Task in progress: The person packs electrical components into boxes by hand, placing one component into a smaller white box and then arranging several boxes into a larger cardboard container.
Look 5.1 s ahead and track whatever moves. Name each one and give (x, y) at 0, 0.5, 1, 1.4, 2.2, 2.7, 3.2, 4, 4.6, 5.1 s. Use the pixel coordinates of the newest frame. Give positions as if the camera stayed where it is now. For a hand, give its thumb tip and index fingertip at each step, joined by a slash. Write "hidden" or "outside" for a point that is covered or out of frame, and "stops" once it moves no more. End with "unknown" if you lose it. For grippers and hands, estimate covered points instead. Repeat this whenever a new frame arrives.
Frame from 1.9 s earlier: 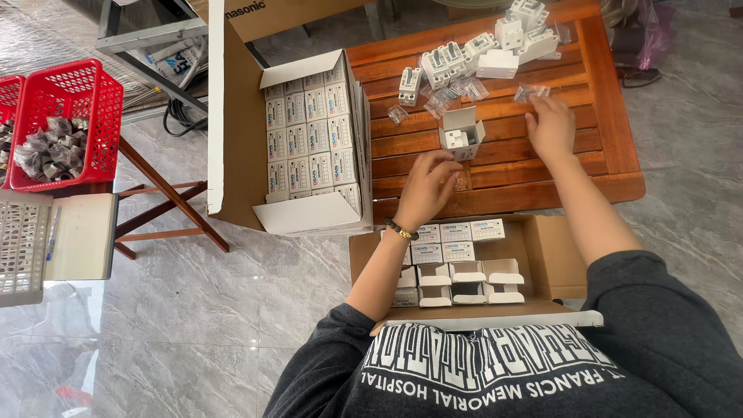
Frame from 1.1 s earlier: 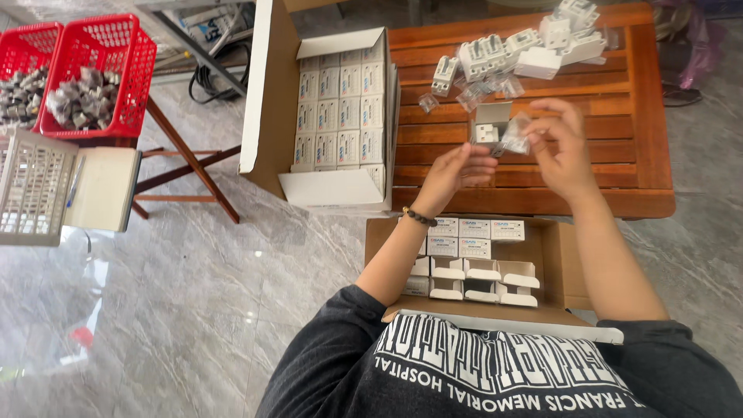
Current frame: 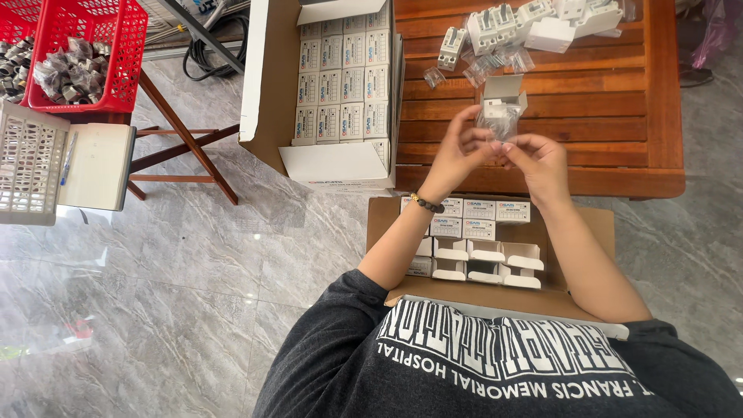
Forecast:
small clear bag of screws: (499, 129) (494, 139) (502, 136) (506, 139) (499, 139) (503, 146) (503, 149) (508, 142) hidden hidden
left hand: (495, 142)/(478, 105) (491, 142)/(492, 127) (494, 134)/(500, 134) (497, 132)/(499, 129) (483, 133)/(493, 128) (505, 150)/(502, 143) (502, 143)/(502, 134) (503, 146)/(499, 120) (514, 96)/(522, 91) (511, 99)/(516, 89)
right hand: (504, 145)/(504, 142) (500, 149)/(499, 151) (510, 142)/(508, 145) (499, 147)/(501, 142) (505, 152)/(507, 148) (510, 147)/(514, 142) (511, 143)/(514, 138) (515, 142)/(527, 135) (532, 143)/(546, 126) (532, 143)/(544, 129)

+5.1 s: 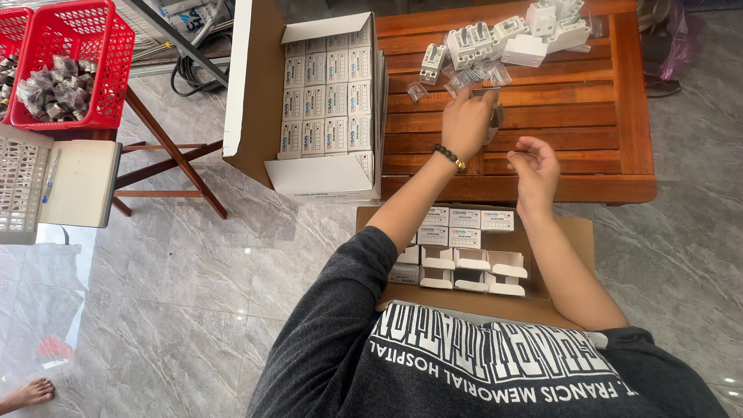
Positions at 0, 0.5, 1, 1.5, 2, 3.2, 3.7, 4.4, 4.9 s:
small white product box: (493, 115) (493, 115) (493, 115) (478, 119) (476, 127) (477, 131) (480, 131) (516, 193) (510, 229)
left hand: (488, 112)/(492, 103) (483, 111)/(476, 87) (453, 115)/(449, 109) (473, 115)/(465, 91) (467, 134)/(477, 114) (470, 139)/(481, 127) (474, 146)/(483, 132) (505, 206)/(508, 175) (495, 245)/(507, 213)
right hand: (510, 154)/(520, 140) (508, 153)/(515, 140) (519, 122)/(510, 107) (487, 116)/(497, 95) (494, 122)/(490, 108) (490, 135)/(489, 122) (486, 133)/(489, 119) (565, 146)/(553, 134) (548, 168)/(540, 157)

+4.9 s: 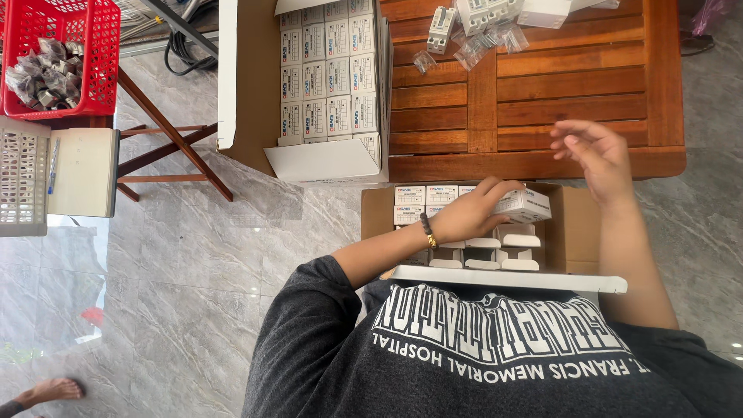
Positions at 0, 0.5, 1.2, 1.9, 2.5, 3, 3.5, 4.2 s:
small white product box: (524, 206) (515, 205) (514, 212) (507, 218) stops
small white product box: (517, 236) (517, 236) (523, 247) (585, 220) (564, 225) (577, 163) (507, 104) (503, 109)
left hand: (507, 220)/(520, 188) (500, 214)/(506, 186) (508, 223)/(525, 215) (514, 204)/(532, 196) (503, 190)/(533, 148) (502, 168)/(518, 133) (485, 113)/(465, 102) (469, 109)/(466, 104)
right hand: (565, 138)/(557, 125) (538, 225)/(542, 196) (536, 252)/(539, 231) (597, 210)/(574, 191) (535, 170)/(520, 135) (550, 109)/(526, 102) (501, 128)/(508, 108) (543, 51)/(552, 14)

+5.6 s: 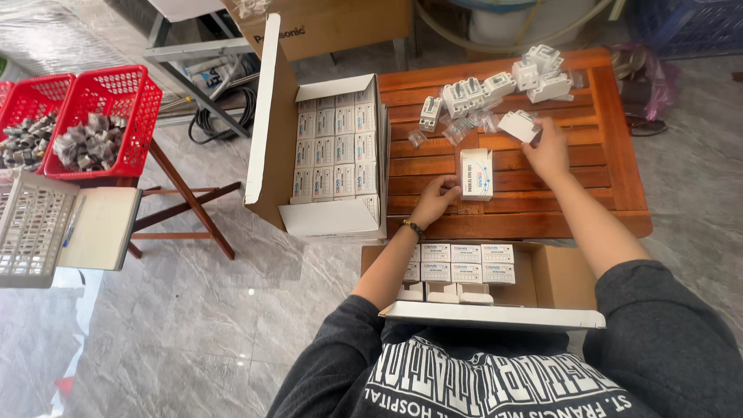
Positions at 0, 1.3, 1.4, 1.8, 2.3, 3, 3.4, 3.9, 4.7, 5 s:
small white product box: (476, 174) (476, 174) (476, 174) (476, 174) (476, 174) (476, 174) (476, 174) (476, 174) (485, 169) (490, 167)
white circuit breaker: (519, 127) (503, 164) (506, 166) (502, 174) (493, 184) (501, 177) (504, 183) (502, 187) (457, 162) (458, 153)
left hand: (460, 185)/(457, 175) (481, 181)/(474, 151) (483, 185)/(475, 155) (493, 187)/(479, 153) (506, 188)/(482, 167) (475, 177)/(490, 159) (487, 194)/(493, 156) (504, 207)/(501, 159) (459, 171)/(442, 154) (456, 165)/(441, 146)
right hand: (526, 141)/(537, 118) (512, 183)/(535, 139) (510, 183)/(530, 140) (497, 184)/(515, 154) (486, 192)/(498, 169) (493, 186)/(505, 159) (487, 180)/(505, 169) (523, 170)/(509, 172) (480, 180)/(486, 154) (481, 185)/(490, 164)

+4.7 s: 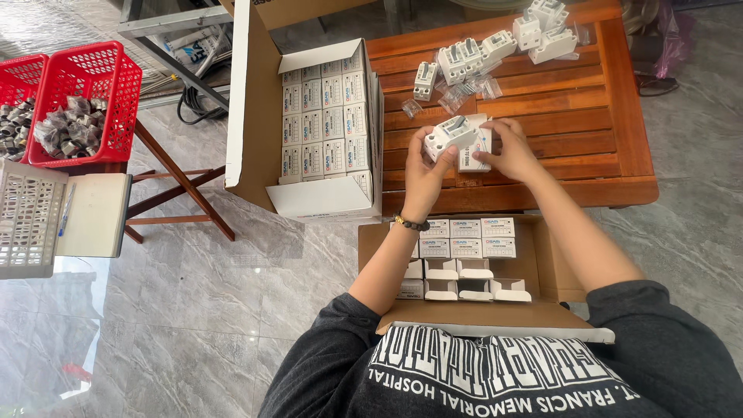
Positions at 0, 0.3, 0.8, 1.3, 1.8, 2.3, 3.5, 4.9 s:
small white product box: (475, 145) (478, 144) (491, 153) (485, 148) stops
white circuit breaker: (449, 137) (450, 127) (489, 137) (465, 135) (473, 140) (476, 149) stops
small clear bag of screws: (411, 108) (411, 108) (411, 108) (411, 108) (411, 108) (411, 108) (411, 108) (470, 128)
left hand: (452, 147)/(434, 129) (448, 141)/(433, 121) (481, 148)/(477, 120) (468, 148)/(459, 119) (469, 148)/(479, 128) (472, 157)/(485, 140) (431, 137)/(425, 119) (464, 147)/(464, 125)
right hand: (476, 155)/(482, 127) (476, 160)/(486, 137) (473, 162)/(488, 134) (476, 167)/(492, 123) (476, 168)/(490, 124) (477, 169)/(492, 124) (477, 171)/(487, 152) (499, 153)/(496, 146)

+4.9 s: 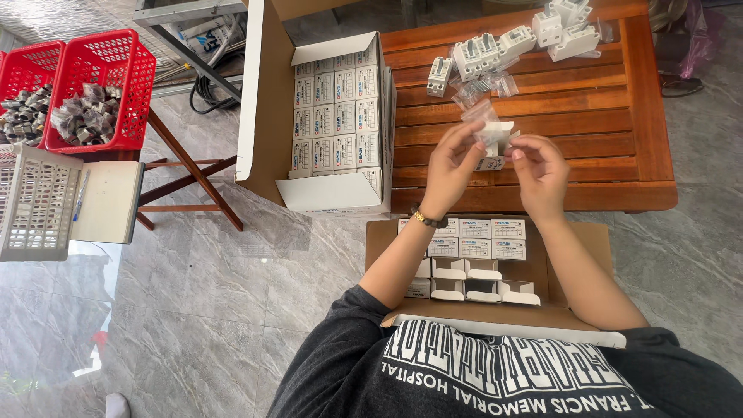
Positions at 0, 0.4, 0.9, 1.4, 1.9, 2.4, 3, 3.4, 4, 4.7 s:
small clear bag of screws: (485, 124) (495, 138) (497, 146) (499, 149) (502, 147) (502, 152) (502, 147) (500, 152) stops
left hand: (478, 143)/(479, 121) (483, 151)/(491, 133) (485, 156)/(493, 136) (493, 159)/(485, 131) (491, 157)/(490, 133) (494, 164)/(504, 155) (492, 152)/(498, 147) (487, 146)/(490, 143) (492, 163)/(502, 148) (492, 153)/(497, 147)
right hand: (514, 151)/(511, 144) (511, 152)/(515, 136) (507, 156)/(516, 144) (507, 154)/(519, 146) (509, 153)/(523, 144) (518, 151)/(525, 140) (511, 154)/(521, 142) (510, 154)/(516, 145) (514, 149)/(528, 139) (514, 151)/(523, 143)

